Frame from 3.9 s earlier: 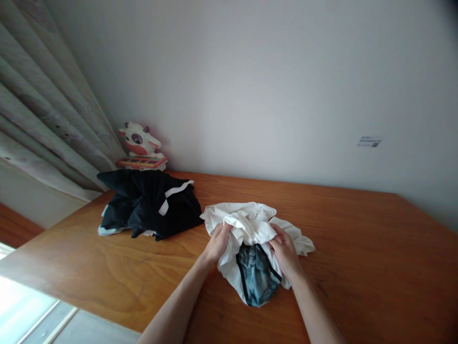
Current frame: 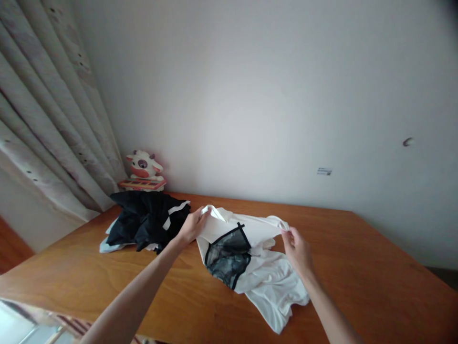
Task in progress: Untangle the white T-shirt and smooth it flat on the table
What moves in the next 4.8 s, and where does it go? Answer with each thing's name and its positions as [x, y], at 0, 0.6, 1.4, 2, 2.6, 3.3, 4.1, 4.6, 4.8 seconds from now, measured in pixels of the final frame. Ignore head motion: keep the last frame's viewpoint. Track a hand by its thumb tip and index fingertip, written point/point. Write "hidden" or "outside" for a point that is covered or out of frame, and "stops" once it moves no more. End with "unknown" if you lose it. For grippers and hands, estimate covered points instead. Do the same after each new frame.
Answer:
white T-shirt with dark print: [247, 260] [241, 257] [240, 247] [243, 246] [247, 249] [251, 282] [250, 257] [253, 259] [248, 276]
left hand: [211, 209]/[208, 218] [211, 226]/[197, 227] [225, 294]/[228, 271] [210, 265]/[212, 272] [224, 288]/[228, 283] [213, 286]/[214, 296] [212, 278]/[221, 261] [200, 269]/[202, 270] [187, 288]/[187, 284]
right hand: [282, 230]/[281, 233] [297, 245]/[303, 251] [261, 285]/[258, 270] [276, 280]/[272, 281] [263, 296]/[263, 280] [290, 335]/[279, 318] [286, 280]/[284, 274] [316, 273]/[307, 272] [310, 292]/[308, 295]

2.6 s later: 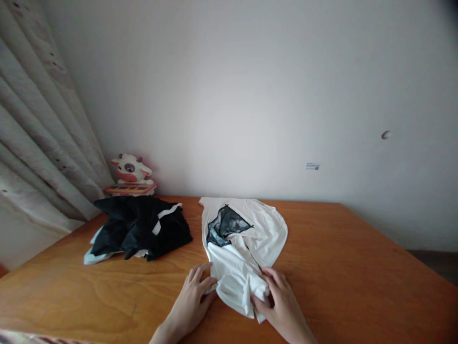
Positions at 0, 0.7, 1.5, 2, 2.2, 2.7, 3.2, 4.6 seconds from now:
white T-shirt with dark print: [239, 248] [242, 281] [243, 256] [245, 257] [241, 275] [238, 280] [242, 274] [242, 269]
left hand: [217, 289]/[221, 284] [203, 289]/[205, 299] [205, 281]/[214, 263] [192, 273]/[194, 273] [178, 293]/[179, 289] [201, 262]/[202, 258] [201, 237]/[200, 230] [205, 236]/[201, 229]
right hand: [257, 294]/[256, 278] [282, 331]/[272, 315] [278, 276]/[277, 270] [306, 267]/[299, 265] [301, 285]/[300, 288] [297, 286]/[303, 297] [299, 280]/[303, 293] [301, 281]/[306, 284]

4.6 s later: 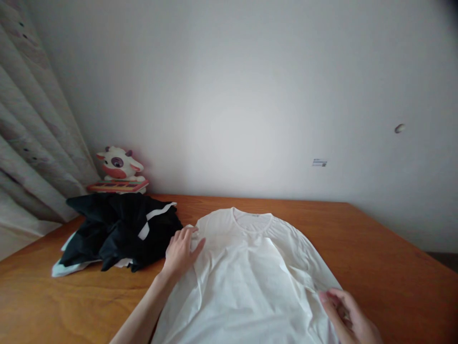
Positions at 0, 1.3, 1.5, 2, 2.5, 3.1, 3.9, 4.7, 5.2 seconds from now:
white T-shirt with dark print: [247, 279] [240, 278] [238, 279] [237, 282] [241, 283] [241, 286] [244, 284] [253, 274] [254, 276]
left hand: [202, 239]/[198, 231] [181, 226]/[179, 232] [180, 225]/[176, 228] [186, 241]/[184, 231] [213, 265]/[220, 247] [219, 261]/[222, 259] [211, 281]/[213, 264] [195, 261]/[202, 253] [208, 262]/[208, 257]
right hand: [321, 296]/[324, 298] [253, 256]/[255, 241] [249, 249]/[253, 241] [241, 251]/[241, 253] [239, 253]/[238, 258] [233, 263]/[225, 258] [243, 253]/[235, 248] [214, 306]/[219, 294] [209, 319]/[208, 289]

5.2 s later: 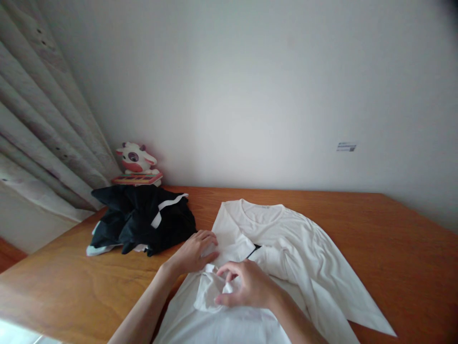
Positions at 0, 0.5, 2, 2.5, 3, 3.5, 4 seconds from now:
white T-shirt with dark print: [263, 269] [256, 279] [253, 278] [254, 278] [250, 275] [250, 270] [251, 271]
left hand: [216, 252]/[217, 248] [221, 274]/[219, 246] [219, 251]/[220, 234] [222, 267]/[219, 235] [229, 222]/[231, 214] [234, 225]/[234, 215] [238, 238]/[234, 224]
right hand: [216, 309]/[216, 278] [226, 266]/[231, 273] [251, 245]/[251, 247] [249, 246]/[250, 240] [252, 245]/[249, 240] stops

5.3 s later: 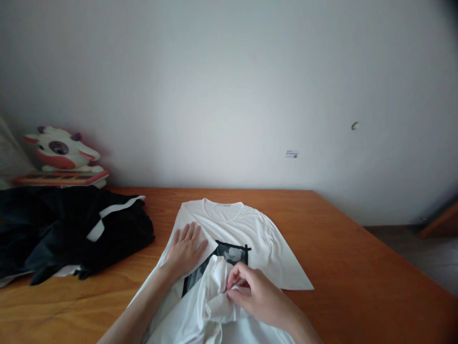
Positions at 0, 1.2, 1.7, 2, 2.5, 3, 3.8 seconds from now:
left hand: [204, 242]/[199, 228] [201, 242]/[199, 229] [201, 241]/[199, 230] [214, 246]/[217, 236] [265, 235]/[268, 237] [252, 239]/[250, 236] [248, 237]/[245, 229]
right hand: [229, 296]/[231, 289] [308, 244]/[310, 249] [312, 243]/[312, 246] [302, 246]/[302, 247] [289, 224]/[284, 220] [278, 268]/[278, 263] [287, 285]/[278, 276]

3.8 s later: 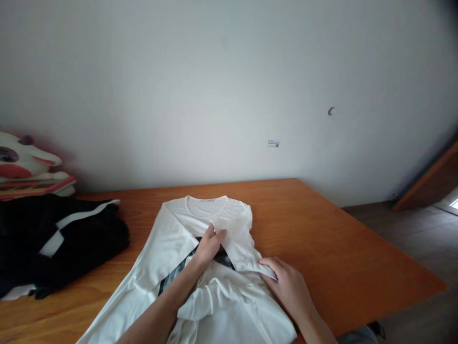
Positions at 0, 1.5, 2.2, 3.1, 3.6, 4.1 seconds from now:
white T-shirt with dark print: [206, 275] [211, 265] [206, 266] [204, 272] [198, 270] [191, 272]
right hand: [267, 273]/[258, 266] [271, 273]/[259, 265] [269, 272]/[260, 266] [254, 282]/[247, 272] [248, 328]/[239, 280] [253, 277]/[250, 272]

